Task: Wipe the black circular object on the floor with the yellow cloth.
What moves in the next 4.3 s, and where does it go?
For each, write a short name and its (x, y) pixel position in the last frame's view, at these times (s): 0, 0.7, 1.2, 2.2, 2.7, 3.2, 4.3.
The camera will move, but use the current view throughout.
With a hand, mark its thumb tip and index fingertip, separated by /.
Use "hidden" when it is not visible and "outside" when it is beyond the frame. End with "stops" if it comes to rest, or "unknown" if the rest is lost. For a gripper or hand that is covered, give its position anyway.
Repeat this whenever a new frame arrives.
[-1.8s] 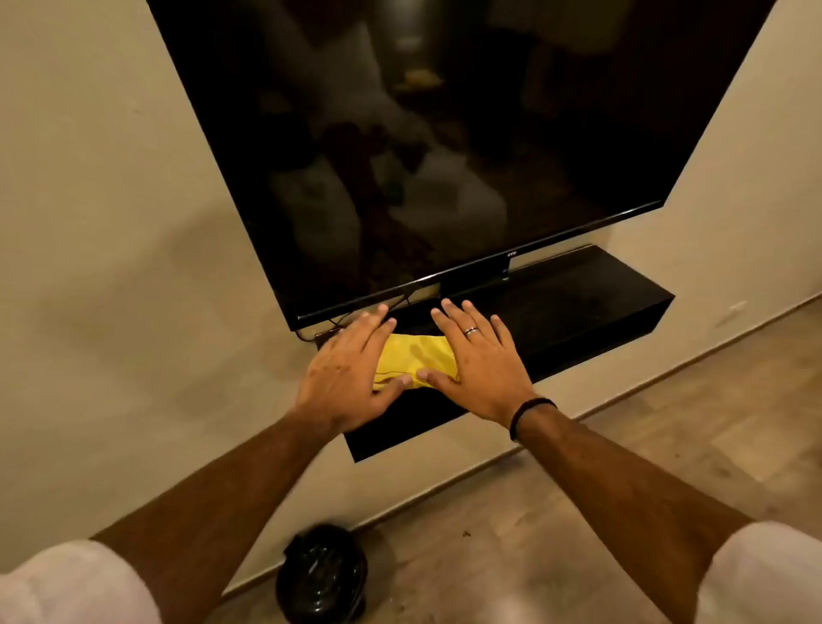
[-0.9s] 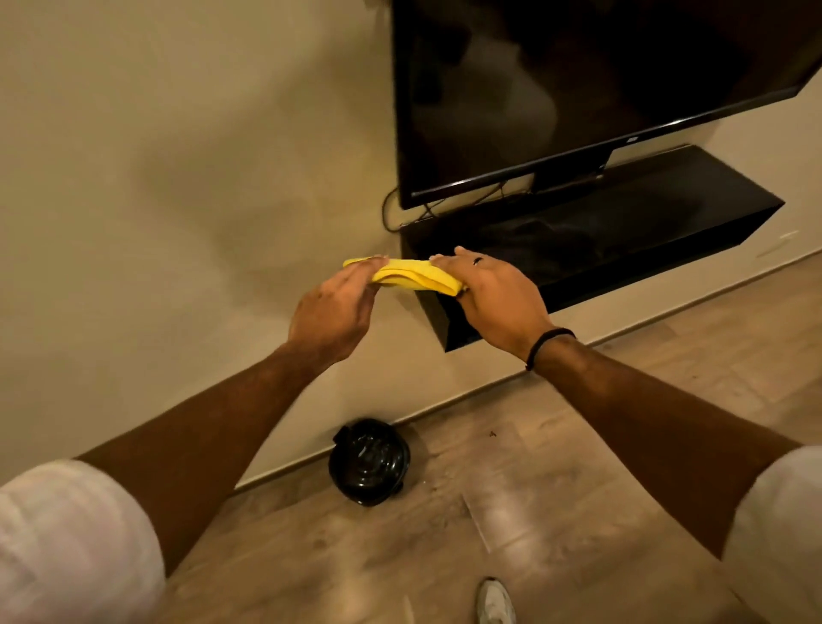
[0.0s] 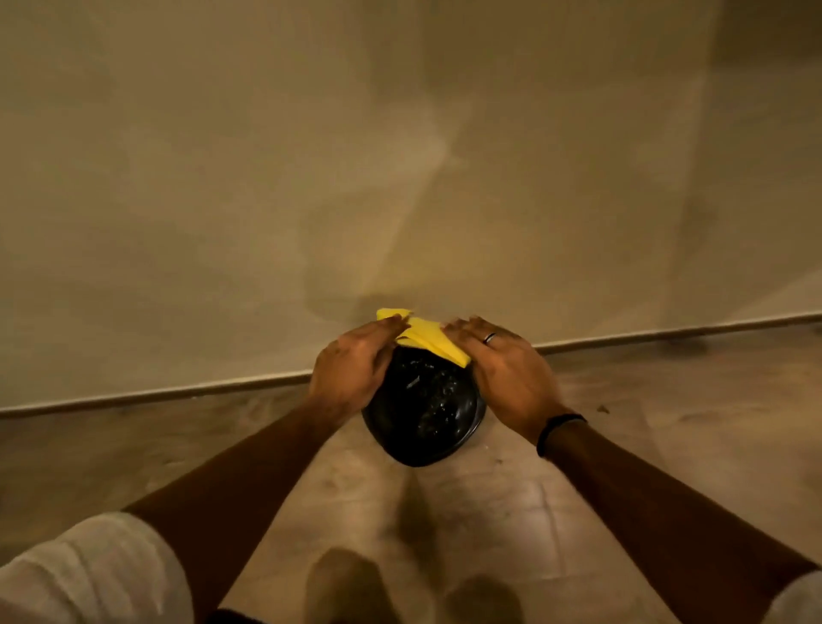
yellow cloth: (425, 336) (406, 372) (422, 392) (431, 413) (451, 429) (470, 408) (468, 433)
left hand: (389, 345)/(406, 316) (389, 386)/(371, 362) (387, 395)/(378, 364) (384, 387)/(381, 364) (384, 387)/(379, 364) (385, 388)/(378, 365) (399, 392)/(380, 366)
right hand: (472, 356)/(451, 325) (420, 399)/(418, 354) (439, 425)/(422, 397) (440, 451)/(420, 434) (455, 476)/(434, 458) (455, 431)/(455, 413) (470, 464)/(461, 448)

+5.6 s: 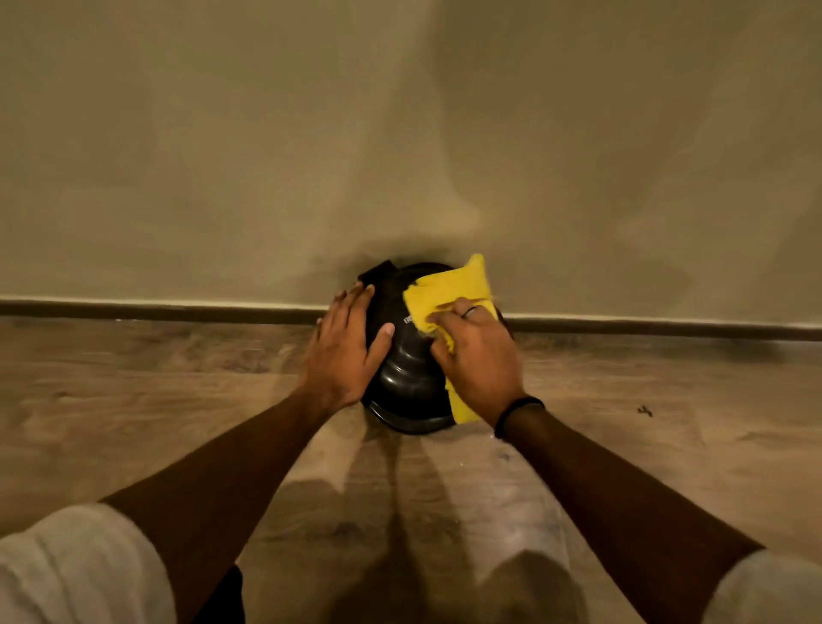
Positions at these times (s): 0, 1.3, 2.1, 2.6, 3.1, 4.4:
yellow cloth: (452, 304) (423, 302) (422, 303) (456, 291) (438, 291) (435, 311)
right hand: (438, 339)/(434, 321) (422, 340)/(410, 323) (427, 337)/(415, 323) (459, 319)/(449, 306) (432, 325)/(426, 307) (426, 357)/(413, 339)

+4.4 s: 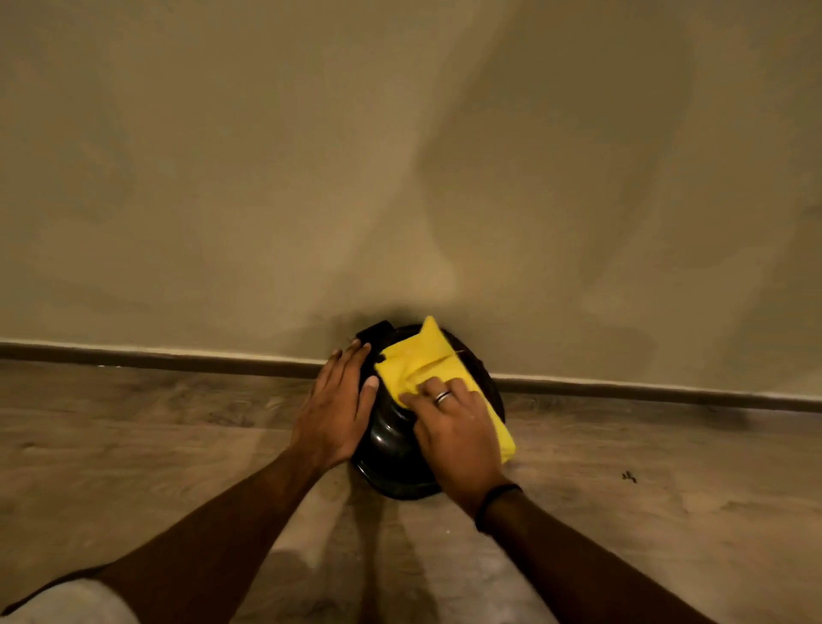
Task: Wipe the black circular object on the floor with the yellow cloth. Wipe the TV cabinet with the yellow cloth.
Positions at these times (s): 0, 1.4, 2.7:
yellow cloth: (430, 371) outside hidden
left hand: (371, 378)/(363, 346) outside unknown
right hand: (421, 416)/(409, 397) outside unknown

